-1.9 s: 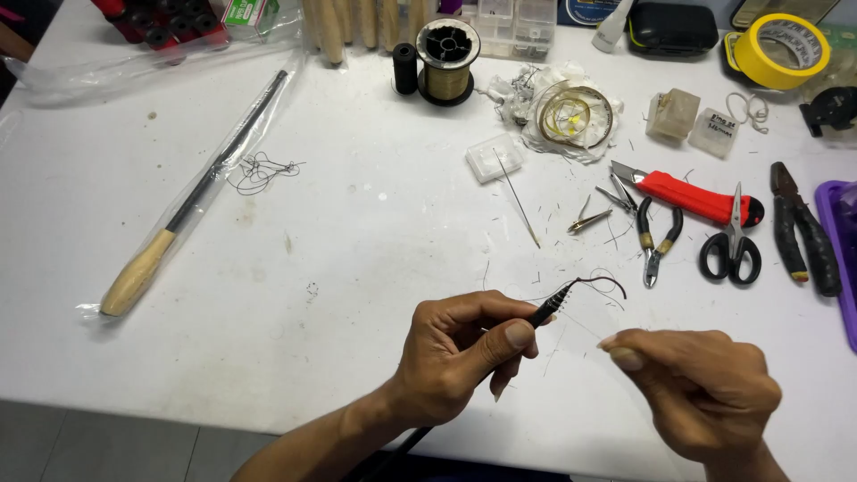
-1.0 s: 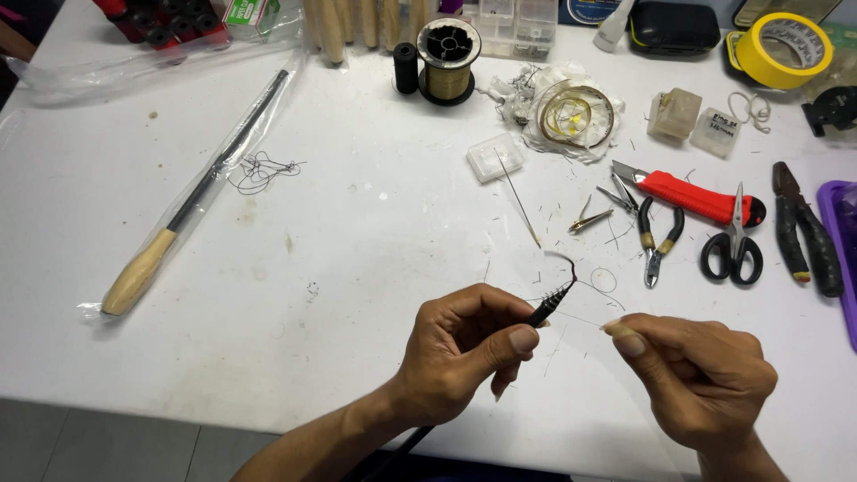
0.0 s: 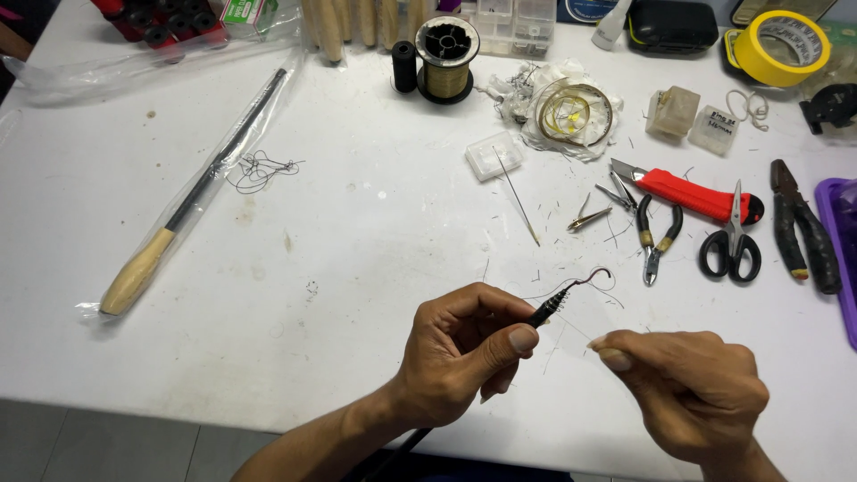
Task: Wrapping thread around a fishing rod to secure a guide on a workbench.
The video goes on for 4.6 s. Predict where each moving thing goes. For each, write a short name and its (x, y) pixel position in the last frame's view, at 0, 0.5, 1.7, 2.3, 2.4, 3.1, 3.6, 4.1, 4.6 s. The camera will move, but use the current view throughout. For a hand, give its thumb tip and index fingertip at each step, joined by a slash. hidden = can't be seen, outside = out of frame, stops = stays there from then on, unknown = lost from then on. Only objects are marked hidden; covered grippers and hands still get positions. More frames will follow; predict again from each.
black fishing rod with red tip cord: (540, 315) (546, 319) (545, 321) (534, 307) (536, 309) (537, 315) (535, 315) (515, 326) (512, 327)
right hand: (607, 353)/(606, 343) (625, 348)/(627, 336) (624, 349)/(628, 336) (622, 366)/(625, 356) (625, 361)/(630, 354) (622, 342)/(623, 330) (611, 339)/(608, 332) (595, 338)/(589, 333) (588, 338)/(583, 333)

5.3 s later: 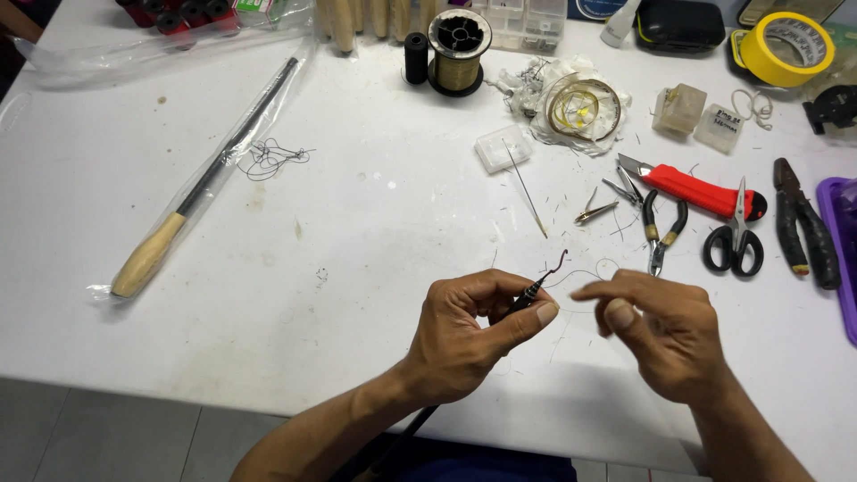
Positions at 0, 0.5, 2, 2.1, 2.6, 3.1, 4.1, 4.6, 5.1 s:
black fishing rod with red tip cord: (521, 303) (505, 294) (492, 280) stops
long thin metal needle: (525, 189) (524, 191) (550, 161) (550, 161) (623, 243) (593, 328) (588, 327) (634, 201) (528, 191)
left hand: (551, 311)/(549, 307) (535, 303)/(534, 299) (519, 289)/(519, 289) (520, 289)/(519, 289) (524, 292)/(523, 291) (524, 293)/(527, 292) (525, 296)/(525, 292) (522, 293)/(523, 292) (520, 292)/(519, 289)
right hand: (616, 308)/(576, 298) (527, 201)/(547, 198) (556, 165)/(563, 174) (557, 165)/(563, 173) (632, 248)/(633, 255) (609, 329)/(622, 329) (600, 330)/(614, 327) (646, 211)/(647, 216) (524, 192)/(537, 204)

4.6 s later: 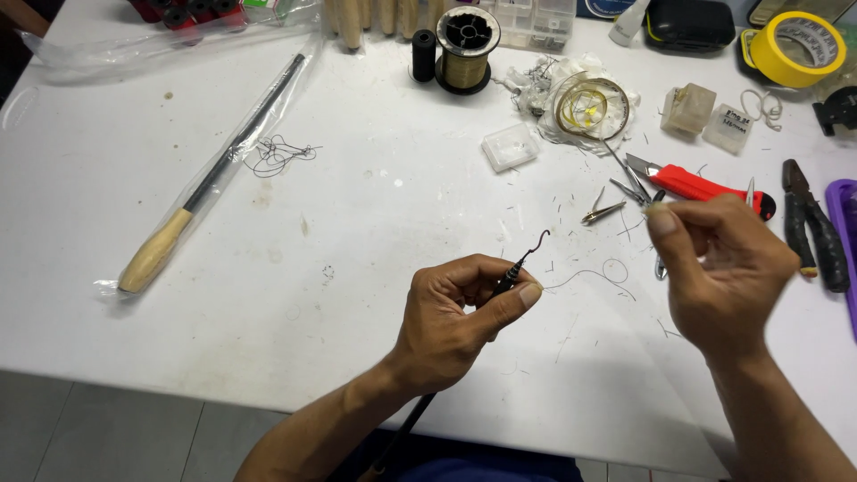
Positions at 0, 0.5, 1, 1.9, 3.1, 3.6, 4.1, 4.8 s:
black fishing rod with red tip cord: (505, 284) (502, 281) (503, 283) (519, 289) (535, 283) (541, 288) (544, 291) (529, 299)
long thin metal needle: (645, 201) (536, 190) (527, 183) (532, 190) stops
fine wrapping thread: hidden hidden hidden (556, 291) (568, 294) (571, 295) (574, 300) (569, 302)
left hand: (532, 293)/(532, 292) (530, 291)/(529, 288) (532, 291)/(531, 289) (537, 307)/(508, 295) (530, 297)/(543, 298) (530, 293)/(552, 325) (533, 296)/(551, 331) (554, 319)/(548, 310)
right hand: (657, 211)/(658, 216) (531, 190)/(544, 203) (524, 190)/(543, 202) (596, 304)/(591, 308) (604, 306)/(602, 309) (603, 308)/(601, 312) stops

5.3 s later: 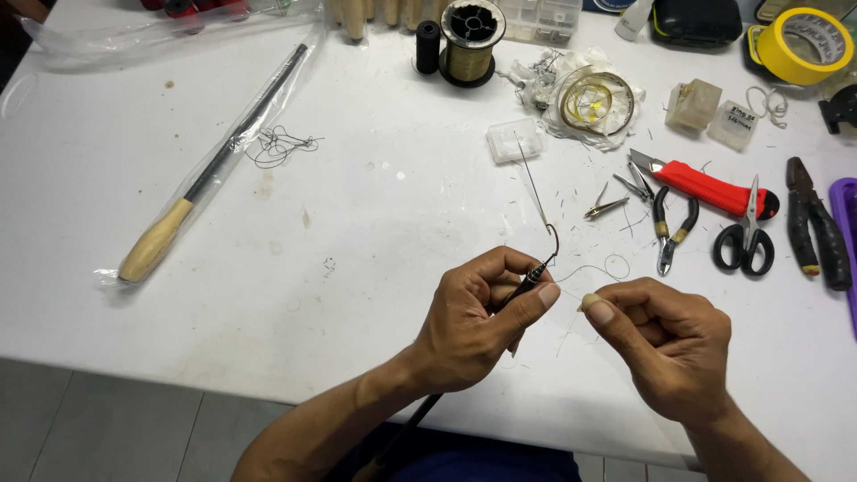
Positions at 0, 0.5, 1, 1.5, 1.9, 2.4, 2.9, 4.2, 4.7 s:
black fishing rod with red tip cord: (525, 285) (515, 280) (511, 273) stops
long thin metal needle: (533, 185) (533, 185) (533, 174) (558, 154) (558, 153) (562, 153) (630, 305) (594, 311) (645, 230)
left hand: (551, 290)/(546, 296) (541, 286)/(537, 292) (535, 281)/(531, 280) (532, 279)/(528, 278) (530, 279)/(528, 279) (534, 280)/(531, 282) stops
right hand: (593, 309)/(591, 315) (571, 189)/(554, 192) (528, 173)/(540, 185) (561, 156)/(567, 160) (559, 152)/(568, 155) (566, 154)/(572, 157) (642, 301)/(653, 301) (606, 308)/(613, 306) (658, 235)/(664, 235)

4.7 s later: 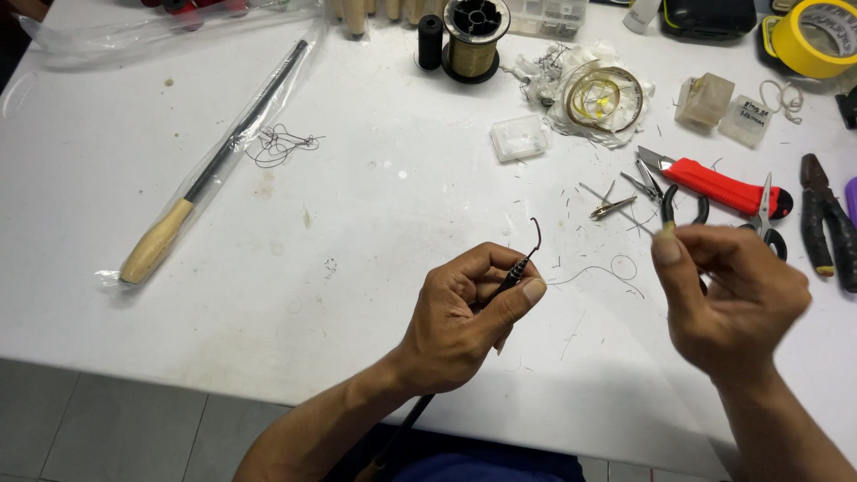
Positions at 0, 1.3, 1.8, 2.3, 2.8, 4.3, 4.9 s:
black fishing rod with red tip cord: (510, 280) (510, 276) (512, 277) (515, 279) (511, 281) (533, 276) (534, 279)
long thin metal needle: (652, 234) (572, 155) (597, 212) (649, 261) (654, 279) (643, 320) (575, 179)
left hand: (537, 287)/(535, 291) (536, 284)/(531, 288) (538, 286)/(530, 289) (542, 288)/(534, 292) (545, 291)/(535, 274) (547, 296)/(529, 252) (547, 296)/(526, 285)
right hand: (666, 239)/(672, 239) (575, 156)/(583, 168) (606, 217)/(610, 222) (660, 265)/(664, 277) (670, 286)/(673, 288) (660, 325)/(669, 324) (567, 174)/(580, 188)

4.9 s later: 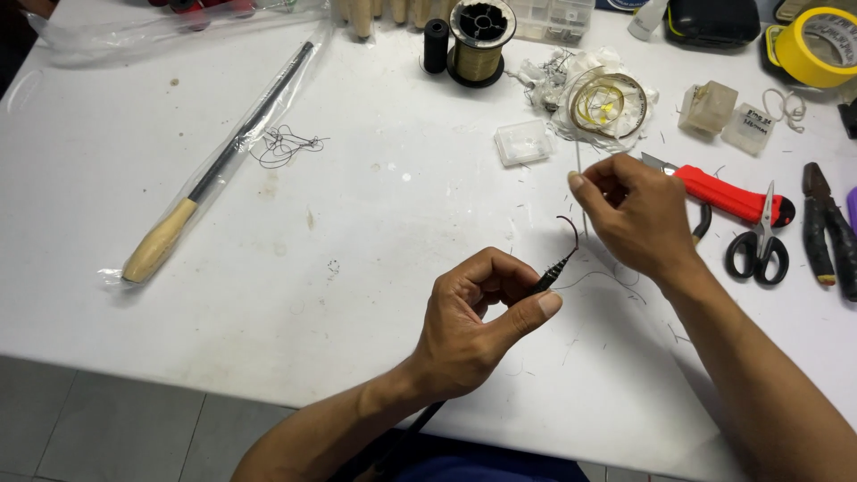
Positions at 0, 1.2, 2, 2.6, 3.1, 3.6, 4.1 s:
long thin metal needle: (581, 185) (555, 182) stops
metal nail clipper: (622, 210) (622, 210) (622, 210) (622, 210) (619, 211) (607, 233) (627, 252)
left hand: (554, 301)/(534, 290) (563, 302)/(543, 299) (566, 303)/(548, 298) (565, 299)/(552, 293) (555, 304)/(545, 303) (550, 290)/(543, 320) (556, 295)/(551, 285)
right hand: (573, 179)/(586, 193) (565, 273)/(561, 221) (588, 253)/(585, 223) (701, 193)/(715, 166) (599, 209)/(624, 214) (606, 237)/(619, 242) (619, 260)/(627, 270)

